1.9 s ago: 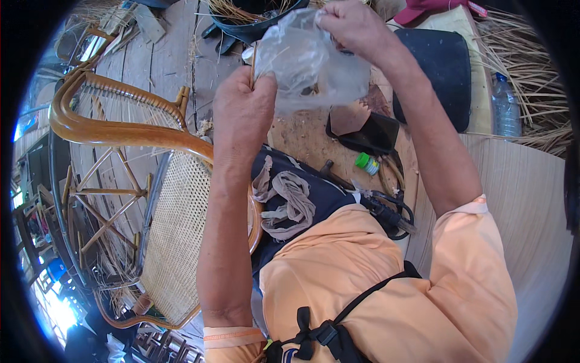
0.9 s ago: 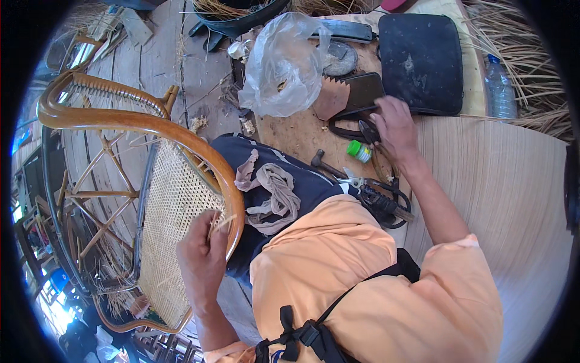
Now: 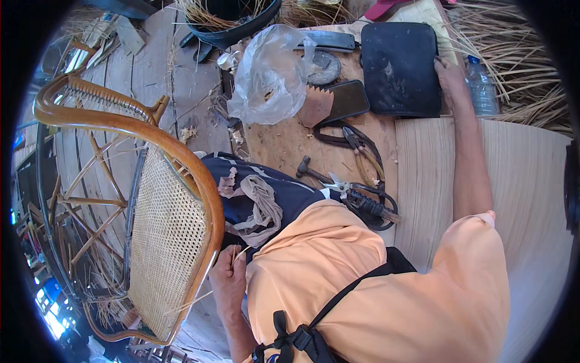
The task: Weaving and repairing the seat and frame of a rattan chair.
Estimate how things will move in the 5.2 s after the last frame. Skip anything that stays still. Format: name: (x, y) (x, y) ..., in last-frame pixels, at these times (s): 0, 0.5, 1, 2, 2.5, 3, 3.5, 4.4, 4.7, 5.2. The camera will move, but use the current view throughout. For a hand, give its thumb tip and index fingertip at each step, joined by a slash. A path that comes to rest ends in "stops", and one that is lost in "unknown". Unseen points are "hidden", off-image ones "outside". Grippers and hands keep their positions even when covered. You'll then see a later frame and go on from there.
thin rattan strips: (217, 280) (235, 260) (232, 271) (228, 271) (231, 273) (231, 273) (214, 269) (207, 257) (208, 259) (202, 262)
small hammer: (313, 172) (313, 172) (328, 141) stops
shears with black wrapped handles: (360, 199) (352, 189) (365, 173) (363, 178) stops
dark long-handled pincers: (343, 135) (343, 135) (357, 132) (361, 134) stops
awl with black wrapped handle: hidden hidden (366, 208) (343, 191) (349, 203) (403, 152) (407, 123) (445, 77) hidden hidden
left hand: (241, 255)/(238, 250) (241, 258)/(240, 255) (236, 270)/(239, 271) (234, 266)/(237, 270) (235, 268)/(237, 268) (235, 268)/(237, 268) (221, 267)/(228, 267) (213, 255)/(221, 258) (215, 256)/(222, 258) (209, 255)/(220, 259)
right hand: (431, 60)/(431, 55) (361, 205)/(364, 182) (384, 176)/(385, 161) (355, 206)/(359, 194) (354, 209)/(361, 201) (425, 129)/(420, 141) (435, 93)/(427, 102) (434, 56)/(431, 61) (433, 44)/(442, 49) (375, 99)/(373, 96)

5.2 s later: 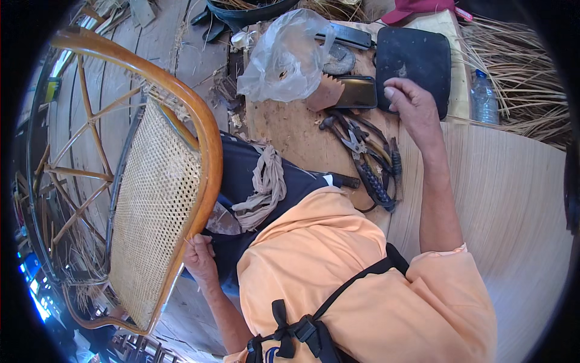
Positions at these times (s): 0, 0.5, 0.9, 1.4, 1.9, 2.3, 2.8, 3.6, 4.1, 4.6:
thin rattan strips: (190, 241) (194, 251) (183, 240) (165, 236) (167, 237) (177, 229) (213, 265) (218, 260) (219, 254) (203, 277)
awl with black wrapped handle: hidden hidden hidden hidden (455, 63) (344, 149) (317, 149) stops
black-handled knife: (342, 180) (342, 180) (342, 180) (342, 180) (342, 180) (342, 180) (343, 178) (410, 92) (457, 85) hidden
left hand: (198, 235)/(209, 240) (199, 224)/(209, 227) (183, 229)/(197, 232) (171, 226)/(185, 230) (173, 228)/(187, 232) (183, 220)/(195, 223) (234, 229)/(236, 231) (235, 223)/(237, 229) (237, 220)/(239, 226) (210, 236)/(212, 231)
right hand: (390, 91)/(387, 89) (329, 149)/(330, 150) (473, 51)/(468, 52) (437, 74)/(436, 76) (462, 56)/(464, 59) (347, 122)/(345, 115) (351, 183)/(348, 174) (414, 114)/(413, 114) (463, 85)/(462, 85) (452, 66)/(448, 54)

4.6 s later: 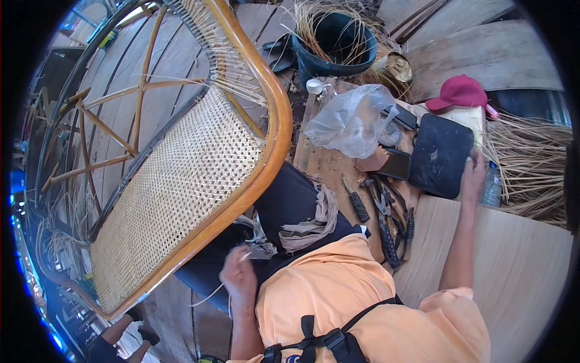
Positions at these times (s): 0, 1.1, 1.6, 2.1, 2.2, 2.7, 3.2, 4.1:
rattan chair with woven cane panel: (159, 163) (134, 168) hidden hidden hidden hidden hidden hidden
thin rattan strips: (223, 285) (128, 257) (183, 217) (213, 198) (230, 216) (252, 241) (213, 217) (277, 220)
left hand: (244, 250)/(245, 246) (85, 177)/(88, 174) (154, 138)/(152, 137) (222, 214)/(222, 213) (264, 230)/(265, 231) (298, 201)/(302, 201) (221, 179)/(226, 179) (308, 183)/(309, 178)
right hand: (472, 157)/(472, 146) (177, 52)/(187, 46) (180, 144)/(184, 140) (254, 147)/(256, 144) (255, 149)/(257, 145) (266, 142)/(267, 137) (273, 134)/(274, 128) (259, 110)/(259, 103)

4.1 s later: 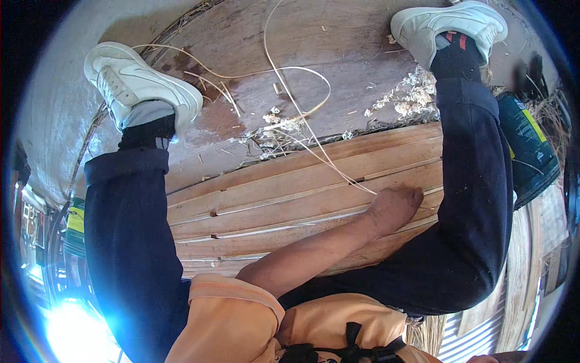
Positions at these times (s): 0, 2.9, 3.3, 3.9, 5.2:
thin rattan strips: (308, 132) (248, 182) outside outside (280, 362)
left hand: (411, 205)/(414, 193) (349, 164)/(347, 156) outside outside outside/(304, 346)

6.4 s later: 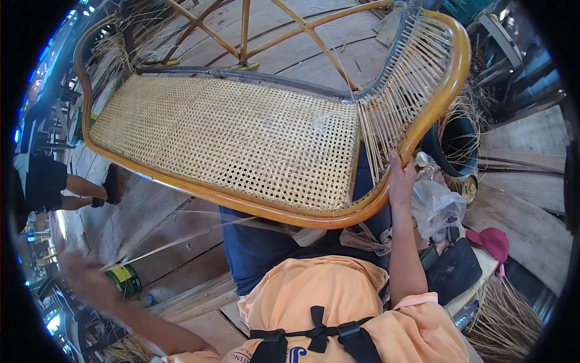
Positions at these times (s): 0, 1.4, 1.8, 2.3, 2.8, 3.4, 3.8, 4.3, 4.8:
rattan chair with woven cane panel: (254, 109) (286, 104) stops
thin rattan strips: (168, 245) (326, 252) (292, 253) (326, 231) (330, 110) (285, 143) (288, 142) (288, 140) (290, 135)
left hand: (88, 256)/(86, 244) (210, 286)/(208, 289) (279, 261)/(277, 243) (323, 240)/(319, 253) (338, 114)/(330, 117) (352, 115)/(347, 114) (351, 118)/(348, 115) (353, 116)/(348, 115) (349, 115)/(344, 113)
right hand: (394, 152)/(395, 151) (413, 215)/(407, 217) (304, 240)/(304, 233) (332, 229)/(333, 214) (368, 251)/(368, 244) (370, 241)/(369, 236) (372, 236)/(370, 232) (375, 233)/(372, 230) (377, 232)/(374, 227)

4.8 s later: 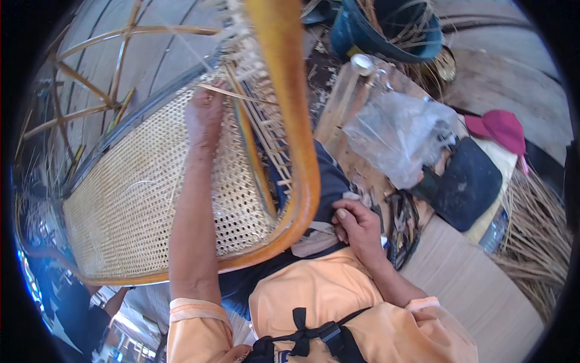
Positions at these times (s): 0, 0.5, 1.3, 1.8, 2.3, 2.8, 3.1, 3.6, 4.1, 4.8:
rattan chair with woven cane panel: (154, 150) (154, 150) (154, 150) (154, 150) (112, 208) (90, 246) (91, 259) (71, 252) (80, 231) (81, 281)
thin rattan strips: (181, 168) (169, 177) (206, 101) (165, 181) (188, 220) (215, 256) (207, 267) (176, 296) (176, 289) (165, 278)
beige cloth rag: (321, 236) (321, 236) (323, 228) (512, 213) hidden hidden hidden hidden hidden hidden
left hand: (225, 87)/(222, 84) (223, 89)/(218, 82) (221, 101)/(219, 88) (191, 142)/(188, 131) (243, 211)/(238, 194) (298, 210)/(294, 200) (277, 221)/(273, 209) (171, 265)/(180, 265) (160, 253)/(167, 249) (155, 247)/(172, 252)
right hand: (341, 213)/(335, 206) (431, 194)/(428, 187) (338, 233)/(342, 206) (506, 222)/(510, 218) (449, 145)/(449, 138) (453, 120)/(447, 104) (439, 117)/(431, 90) outside (331, 13)/(340, 2) outside

